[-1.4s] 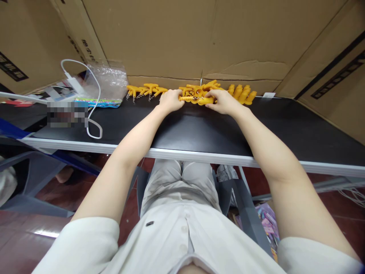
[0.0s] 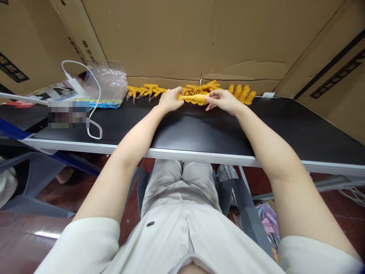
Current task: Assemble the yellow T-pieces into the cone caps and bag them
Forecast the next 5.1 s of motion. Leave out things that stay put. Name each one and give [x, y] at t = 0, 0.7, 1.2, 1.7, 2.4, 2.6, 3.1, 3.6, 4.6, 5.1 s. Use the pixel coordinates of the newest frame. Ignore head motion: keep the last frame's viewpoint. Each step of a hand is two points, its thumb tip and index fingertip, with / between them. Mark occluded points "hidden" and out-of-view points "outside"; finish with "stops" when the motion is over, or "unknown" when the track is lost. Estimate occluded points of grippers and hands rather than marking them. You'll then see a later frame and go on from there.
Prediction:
left hand: [180, 103]/[183, 98] [181, 104]/[184, 97] [182, 103]/[184, 98] [183, 104]/[183, 98] [187, 104]/[185, 99] stops
right hand: [198, 99]/[205, 99] [198, 97]/[205, 100] [198, 90]/[207, 101] [198, 95]/[203, 98] [202, 103]/[200, 96] [202, 104]/[202, 102] [197, 100]/[204, 99] [199, 105]/[208, 97] [202, 84]/[202, 98] [202, 95]/[207, 95]

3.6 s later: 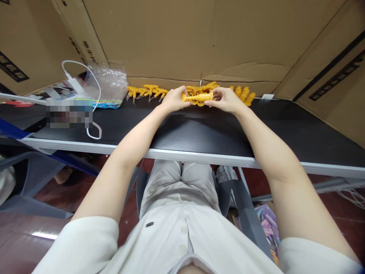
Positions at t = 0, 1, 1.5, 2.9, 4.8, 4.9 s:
yellow T-piece with metal spiral: [186, 97] [187, 98] [186, 99] [189, 69] [189, 85] [189, 85]
yellow cone cap: [205, 97] [203, 98] [202, 97] [197, 76] [191, 91] [191, 91]
left hand: [188, 104]/[186, 98] [188, 104]/[186, 97] [187, 105]/[185, 99] [183, 104]/[183, 106] [172, 101]/[174, 101] [166, 99]/[169, 98]
right hand: [198, 106]/[207, 98] [202, 85]/[201, 99] [201, 96]/[206, 96] [194, 83]/[190, 72] unknown

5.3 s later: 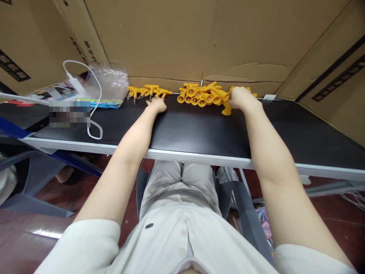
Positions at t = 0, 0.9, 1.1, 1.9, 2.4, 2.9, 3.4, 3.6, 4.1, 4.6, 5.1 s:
yellow T-piece with metal spiral: [163, 93] [161, 99] [163, 99] [168, 95] [171, 95] [174, 95] [178, 96] [179, 100] [181, 102] [184, 100] [184, 99]
yellow cone cap: [228, 108] [210, 108] [209, 108] [206, 105] [206, 104] [204, 105] [205, 104] [205, 102] [203, 104] [201, 101] [199, 100]
left hand: [164, 105]/[165, 100] [161, 78]/[159, 81] [165, 78]/[162, 84] [171, 99]/[169, 101] [172, 102]/[171, 102] [175, 100]/[173, 103] [178, 100]/[178, 104] [177, 103]/[177, 103] [179, 106]/[179, 105] [184, 105]/[183, 102] [181, 104]/[183, 98]
right hand: [230, 101]/[229, 97] [204, 104]/[208, 103] [202, 103]/[207, 102] [203, 111]/[207, 104] [201, 109]/[205, 104] [200, 106]/[201, 102] [200, 105]/[202, 101] [201, 108]/[202, 102] [202, 109]/[201, 104] [194, 107]/[197, 103] [191, 108]/[192, 97]

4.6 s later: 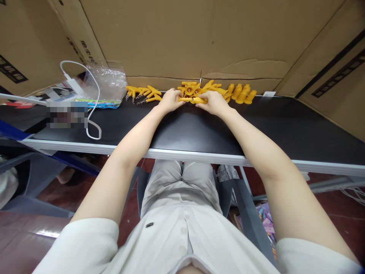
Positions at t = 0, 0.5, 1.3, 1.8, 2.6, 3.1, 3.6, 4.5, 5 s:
left hand: [183, 104]/[182, 101] [180, 103]/[182, 97] [180, 101]/[183, 96] [179, 101]/[183, 96] [179, 100]/[182, 94] [181, 100]/[183, 97] [181, 98]/[186, 92] [185, 103]/[185, 95] [185, 102]/[186, 95]
right hand: [193, 106]/[196, 102] [190, 106]/[191, 96] [193, 93]/[201, 102] [195, 97]/[202, 97] [199, 93]/[202, 99] [197, 103]/[196, 98] [189, 101]/[200, 101] [190, 100]/[200, 99] [191, 97]/[201, 99]

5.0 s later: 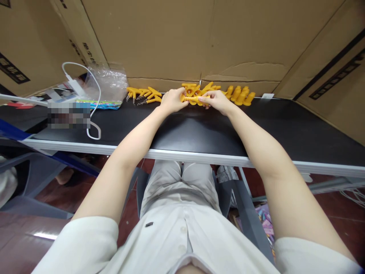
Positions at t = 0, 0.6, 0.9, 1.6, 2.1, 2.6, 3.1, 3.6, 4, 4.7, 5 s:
yellow T-piece with metal spiral: [186, 98] [186, 98] [187, 99] [188, 99] [205, 75] [220, 70] [206, 81] [210, 86] [208, 88] stops
yellow cone cap: [202, 99] [201, 99] [202, 100] [203, 101] [220, 84] [230, 82] [213, 87] [218, 90] stops
left hand: [185, 104]/[186, 97] [186, 104]/[186, 97] [187, 104]/[187, 97] [189, 105]/[187, 97] [186, 106]/[190, 94] [187, 109]/[187, 109] stops
right hand: [191, 98]/[201, 101] [191, 97]/[202, 99] [192, 98]/[201, 101] [199, 98]/[202, 99] [219, 81]/[220, 81] [215, 79]/[218, 72] [205, 94]/[209, 79] [210, 92]/[214, 83] [215, 95]/[214, 90] [233, 94]/[228, 89] [230, 96]/[228, 89]

